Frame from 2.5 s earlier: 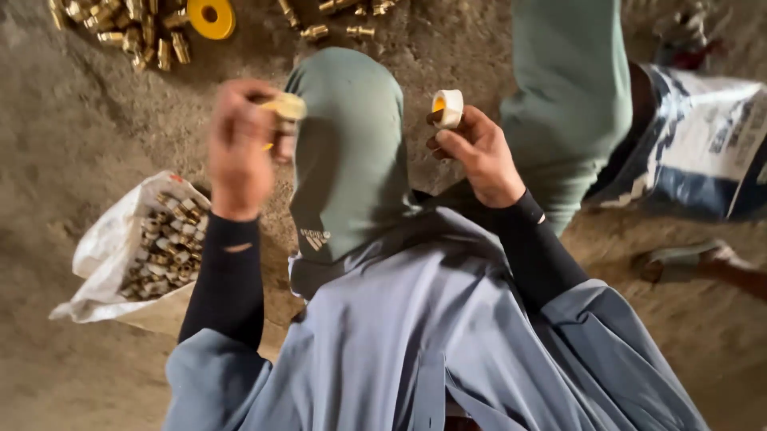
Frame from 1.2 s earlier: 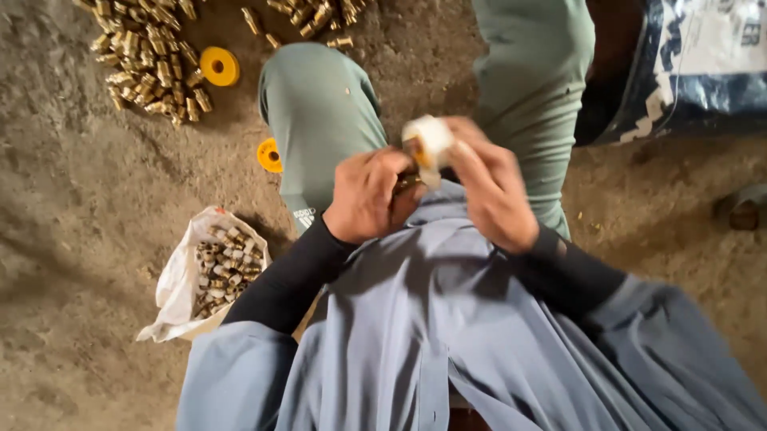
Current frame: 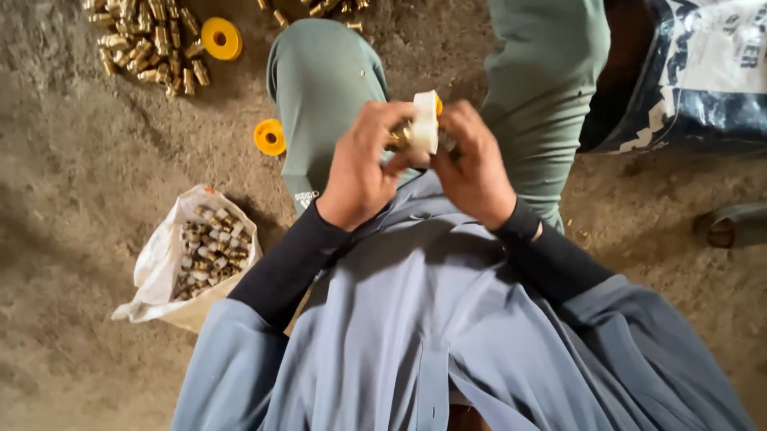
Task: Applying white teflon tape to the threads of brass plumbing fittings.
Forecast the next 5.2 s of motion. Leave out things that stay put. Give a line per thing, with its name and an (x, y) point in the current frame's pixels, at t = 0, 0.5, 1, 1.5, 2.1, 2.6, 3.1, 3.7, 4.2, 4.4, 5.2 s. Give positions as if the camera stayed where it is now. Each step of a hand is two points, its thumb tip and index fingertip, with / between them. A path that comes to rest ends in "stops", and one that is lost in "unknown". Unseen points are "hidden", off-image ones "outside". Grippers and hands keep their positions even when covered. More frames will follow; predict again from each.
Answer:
white teflon tape roll with yellow core: (427, 121) (422, 61) hidden hidden (382, 91) (426, 165) (462, 206) (451, 215) (440, 165) (444, 150) (448, 89)
brass plumbing fitting: (404, 135) (451, 208) hidden hidden hidden hidden hidden hidden hidden hidden hidden
brass plumbing fitting: (280, 18) hidden hidden hidden (227, 108) (405, 141) (407, 162) (407, 158) (425, 201) (431, 182) (229, 248)
left hand: (418, 143)/(401, 113) (413, 208)/(408, 170) (251, 214)/(248, 219) (311, 82)/(311, 83) (208, 109)/(220, 93) (416, 166)/(408, 136) (430, 183)/(415, 166) (428, 183)/(416, 174) (433, 206)/(426, 199) (441, 203)/(437, 169) (237, 226)/(241, 229)
right hand: (429, 153)/(423, 137) (425, 78)/(428, 79) (458, 82)/(466, 90) (411, 131)/(408, 129) (392, 98)/(382, 102) (428, 184)/(423, 171) (459, 212)/(438, 206) (460, 217)/(438, 216) (470, 186)/(443, 186) (449, 184)/(451, 163) (446, 98)/(448, 100)

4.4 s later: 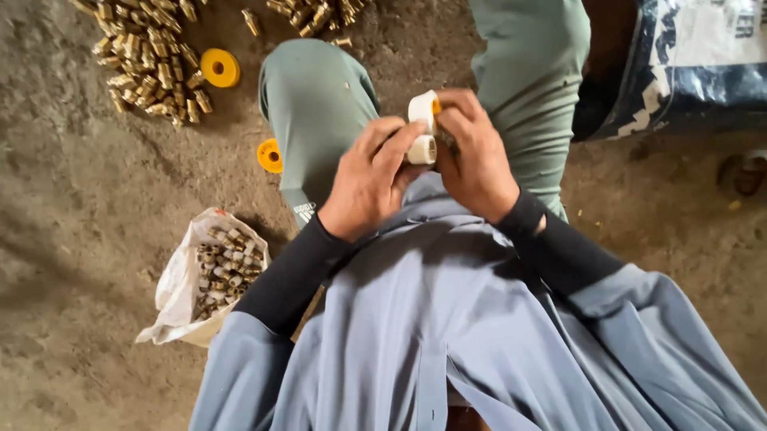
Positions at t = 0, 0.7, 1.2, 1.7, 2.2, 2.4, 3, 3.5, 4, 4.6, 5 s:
white teflon tape roll with yellow core: (424, 111) (436, 61) (388, 126) (388, 125) (397, 101) (418, 120) (456, 180) (426, 200) (426, 160) (428, 70) (415, 105)
brass plumbing fitting: (417, 150) (234, 240) hidden hidden hidden hidden hidden hidden hidden hidden hidden
brass plumbing fitting: hidden hidden hidden (293, 131) (337, 135) (404, 142) (410, 165) (403, 171) (400, 191) (471, 249) (222, 222)
brass plumbing fitting: (251, 23) (251, 23) (251, 23) (251, 23) (251, 23) (251, 23) (251, 23) (251, 23) (251, 23) (251, 23) (276, 75)
left hand: (423, 164)/(414, 126) (242, 217)/(246, 220) (306, 108)/(297, 91) (288, 126)/(285, 122) (327, 137)/(324, 81) (415, 160)/(411, 115) (418, 169)/(406, 150) (416, 178)/(402, 164) (414, 184)/(397, 169) (438, 239)/(451, 213) (225, 223)/(229, 222)
right hand: (432, 146)/(432, 124) (434, 70)/(438, 73) (387, 133)/(393, 128) (390, 128)/(394, 130) (397, 130)/(391, 112) (423, 159)/(419, 144) (455, 193)/(436, 191) (445, 193)/(425, 194) (446, 178)/(421, 179) (431, 96)/(428, 94) (415, 107)/(418, 114)

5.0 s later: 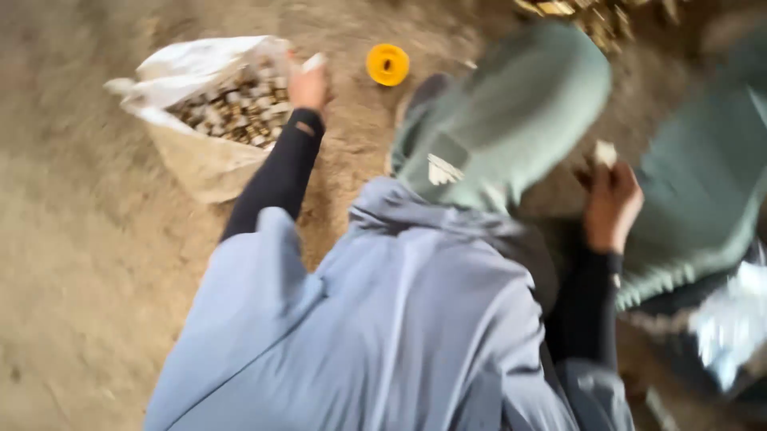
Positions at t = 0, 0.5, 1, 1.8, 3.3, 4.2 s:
white teflon tape roll with yellow core: (605, 153) (582, 138) (549, 128) (626, 233) (625, 289) (595, 229)
brass plumbing fitting: outside outside (450, 27) (741, 291) (685, 317) (676, 307)
left hand: (316, 68)/(317, 69) (435, 22)/outside (442, 42)/(435, 27) (650, 250)/(677, 214) (599, 251)/(608, 236) (593, 252)/(606, 227)
right hand: (606, 156)/(596, 161) (580, 146)/(582, 150) (552, 136)/(553, 137) (599, 242)/(616, 229) (620, 302)/(600, 277) (585, 252)/(583, 229)

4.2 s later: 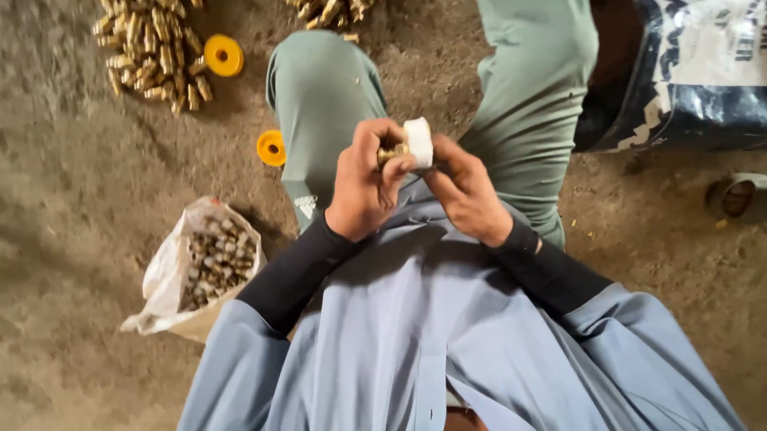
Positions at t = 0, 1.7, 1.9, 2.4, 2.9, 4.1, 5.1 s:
white teflon tape roll with yellow core: (418, 141) (383, 127) (383, 128) (397, 118) (433, 133) (431, 186) (436, 115)
brass plumbing fitting: hidden hidden (304, 83) (353, 145) (419, 214) (392, 183) (232, 190)
right hand: (429, 162)/(412, 149) (386, 136)/(387, 126) (386, 132)/(386, 129) (394, 143)/(390, 124) (458, 176)/(440, 167) (435, 193)/(417, 201) (433, 121)/(432, 123)

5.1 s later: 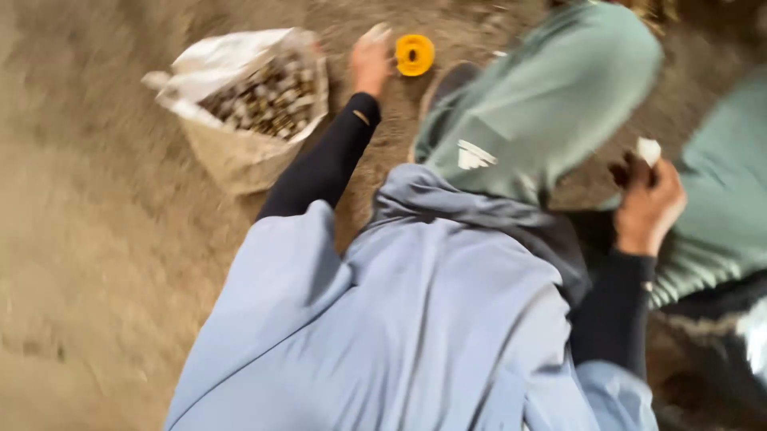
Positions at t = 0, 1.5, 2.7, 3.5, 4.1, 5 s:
white teflon tape roll with yellow core: (648, 151) (633, 125) (727, 272) (649, 220) (647, 214) (607, 139)
brass plumbing fitting: hidden (593, 48) (618, 247) (615, 249) (614, 231) (314, 70)
left hand: (386, 29)/(382, 24) (570, 66)/(601, 27) (613, 252)/(655, 228) (618, 247)/(630, 234) (616, 225)/(626, 217) (325, 79)/(325, 77)
right hand: (641, 154)/(632, 153) (608, 145)/(616, 128) (732, 287)/(713, 251) (642, 261)/(638, 230) (648, 252)/(626, 235) (601, 140)/(593, 146)

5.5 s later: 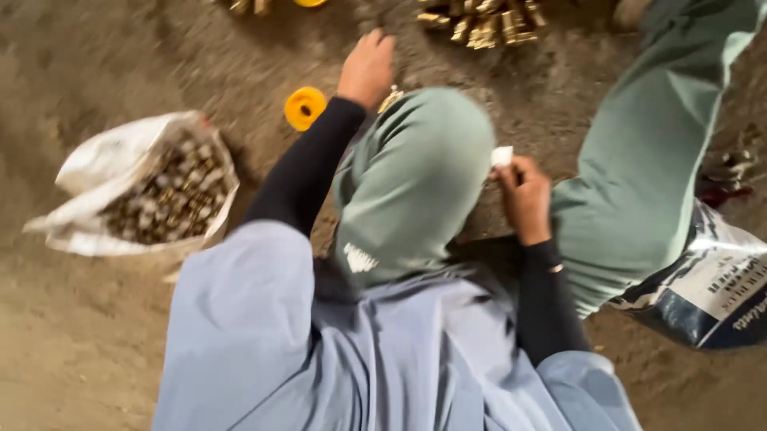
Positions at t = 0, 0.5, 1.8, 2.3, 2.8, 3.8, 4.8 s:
white teflon tape roll with yellow core: (502, 157) (519, 178) (616, 312) (611, 399) (573, 326) (621, 217) (511, 154)
brass plumbing fitting: hidden hidden (597, 384) (601, 342) (580, 366) (521, 425) hidden
left hand: (388, 61)/(392, 44) outside (583, 388)/(617, 381) (594, 342)/(606, 343) (582, 365)/(590, 367) (497, 370)/(534, 374) unknown
right hand: (503, 164)/(503, 163) (516, 189)/(519, 182) (612, 350)/(607, 324) (611, 417)/(589, 387) (575, 349)/(555, 333) (615, 221)/(614, 218) (512, 161)/(512, 157)

